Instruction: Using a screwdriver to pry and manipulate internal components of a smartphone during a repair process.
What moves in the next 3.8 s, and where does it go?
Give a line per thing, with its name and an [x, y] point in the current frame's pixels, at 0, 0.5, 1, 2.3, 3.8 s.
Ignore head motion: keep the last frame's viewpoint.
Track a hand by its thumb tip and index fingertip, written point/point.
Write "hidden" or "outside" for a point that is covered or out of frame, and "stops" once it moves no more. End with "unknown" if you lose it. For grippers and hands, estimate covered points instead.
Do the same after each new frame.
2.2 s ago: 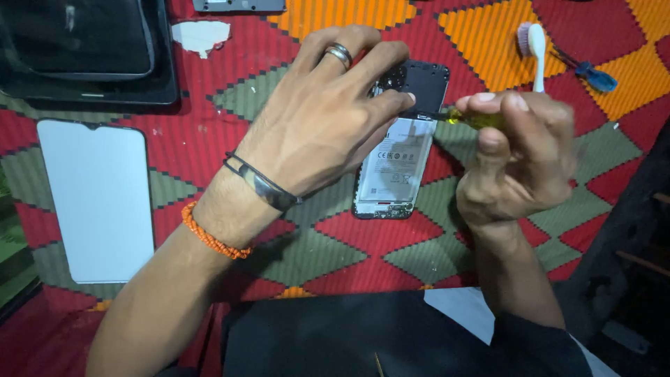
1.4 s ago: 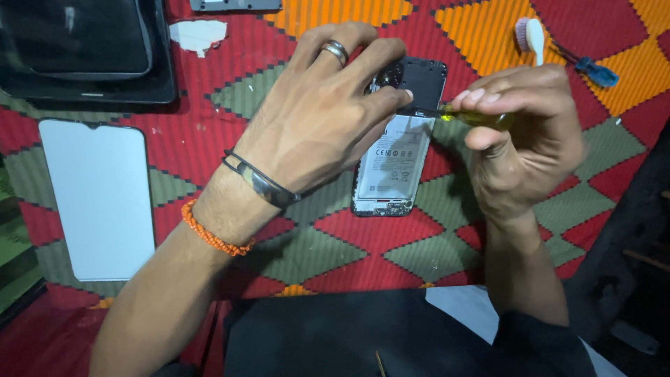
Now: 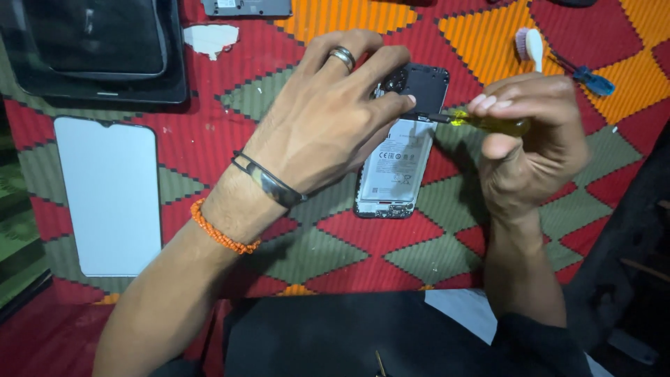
yellow-handled screwdriver: [468, 119] [464, 125] [461, 118] [464, 119] [560, 117]
left hand: [396, 113]/[403, 100] [398, 112]/[405, 99] [396, 112]/[404, 96] [407, 106]/[402, 98] [370, 114]/[424, 113]
right hand: [494, 151]/[500, 111] [461, 154]/[522, 119] [485, 137]/[494, 109] [478, 131]/[497, 107] [620, 137]/[612, 105]

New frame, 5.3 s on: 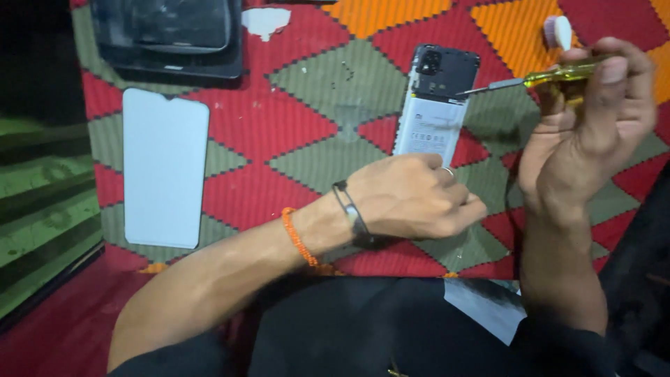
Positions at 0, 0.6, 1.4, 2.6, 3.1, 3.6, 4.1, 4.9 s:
yellow-handled screwdriver: [542, 79] [541, 90] [527, 89] [528, 88] [547, 89] [543, 99] stops
left hand: [462, 195]/[452, 207] [439, 110]/[460, 84] [439, 106]/[454, 84] [440, 121]/[465, 94] [448, 124]/[468, 92] [447, 125]/[463, 87] stops
right hand: [610, 66]/[601, 53] [597, 80]/[584, 72] [583, 76]/[574, 70] [584, 74]/[575, 68] [609, 81]/[598, 72] [598, 99]/[602, 88] stops

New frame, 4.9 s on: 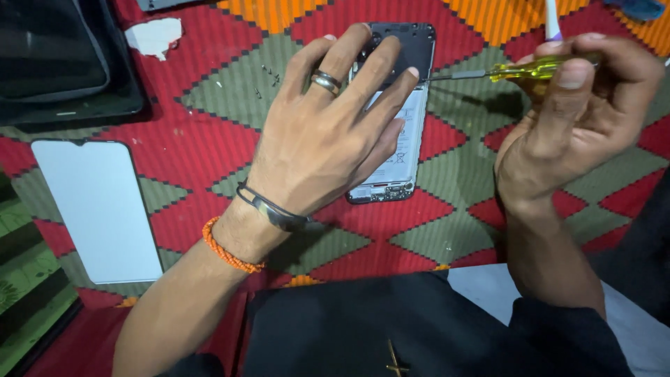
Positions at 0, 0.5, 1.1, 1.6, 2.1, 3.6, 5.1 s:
yellow-handled screwdriver: [509, 72] [508, 79] [500, 87] [498, 85] [492, 88] [474, 79] [466, 86]
left hand: [401, 113]/[408, 70] [401, 110]/[408, 68] [402, 102]/[404, 70] [402, 99]/[406, 69] [402, 96]/[406, 68] [401, 102]/[406, 70] [399, 102]/[406, 69]
right hand: [577, 69]/[586, 50] [572, 82]/[583, 61] [557, 101]/[569, 76] [555, 94]/[569, 73] [541, 101]/[562, 74] [516, 99]/[518, 57] [476, 98]/[501, 75]

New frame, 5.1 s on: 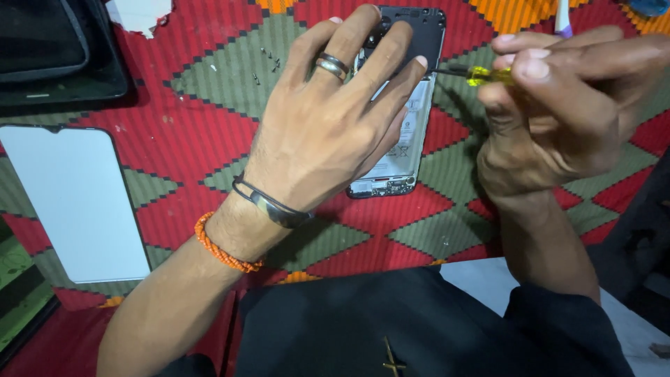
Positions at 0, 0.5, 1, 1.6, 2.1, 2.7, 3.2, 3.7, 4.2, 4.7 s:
right hand: [497, 89]/[527, 65] [530, 98]/[541, 50] [501, 78]/[538, 65] [523, 85]/[536, 53] [510, 82]/[548, 42] [498, 87]/[552, 45] [497, 92]/[571, 55] [516, 98]/[529, 63] [517, 99]/[512, 66] [528, 98]/[522, 59]

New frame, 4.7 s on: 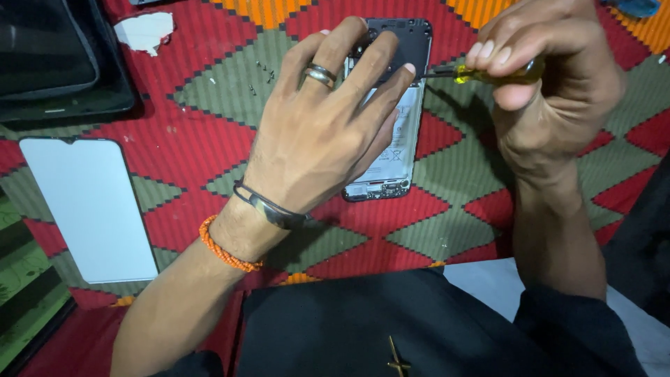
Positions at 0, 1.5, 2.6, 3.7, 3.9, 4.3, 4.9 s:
yellow-handled screwdriver: [473, 74] [466, 79] [470, 78] [512, 86] [332, 68] [259, 68] [259, 68]
left hand: [399, 98]/[404, 65] [398, 100]/[407, 68] [396, 84]/[405, 62] [414, 131]/[401, 55] [440, 141]/[423, 55] [397, 134]/[410, 117] [398, 132]/[411, 103]
right hand: [505, 101]/[502, 64] [486, 110]/[483, 64] [487, 119]/[475, 77] [563, 99]/[559, 64] [351, 87]/[373, 31] [261, 88]/[291, 31] [262, 88]/[290, 34]

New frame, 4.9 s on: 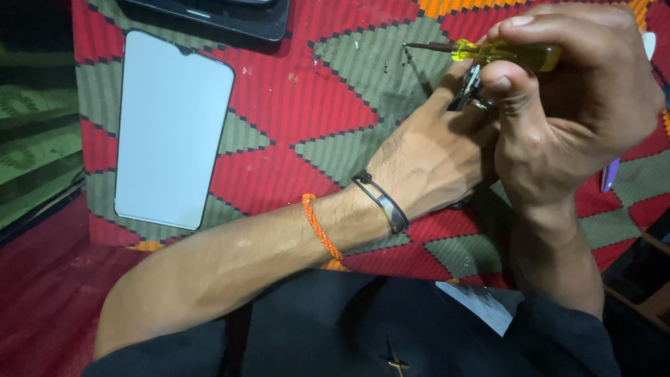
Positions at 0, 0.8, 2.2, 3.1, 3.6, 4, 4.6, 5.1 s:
yellow-handled screwdriver: [477, 51] outside [663, 163] [645, 170] outside [596, 102] [570, 97] [567, 97]
left hand: [480, 150]/[500, 129] [558, 109]/[554, 105] [576, 119]/[572, 115] [559, 125]/[549, 121] [538, 123]/[549, 107] [509, 177]/[522, 157] [515, 182]/[510, 166] [515, 179]/[510, 166]
right hand: [498, 71]/[513, 31] outside outside outside outside [651, 121]/[657, 86] [602, 113]/[618, 81] [603, 114]/[613, 84]

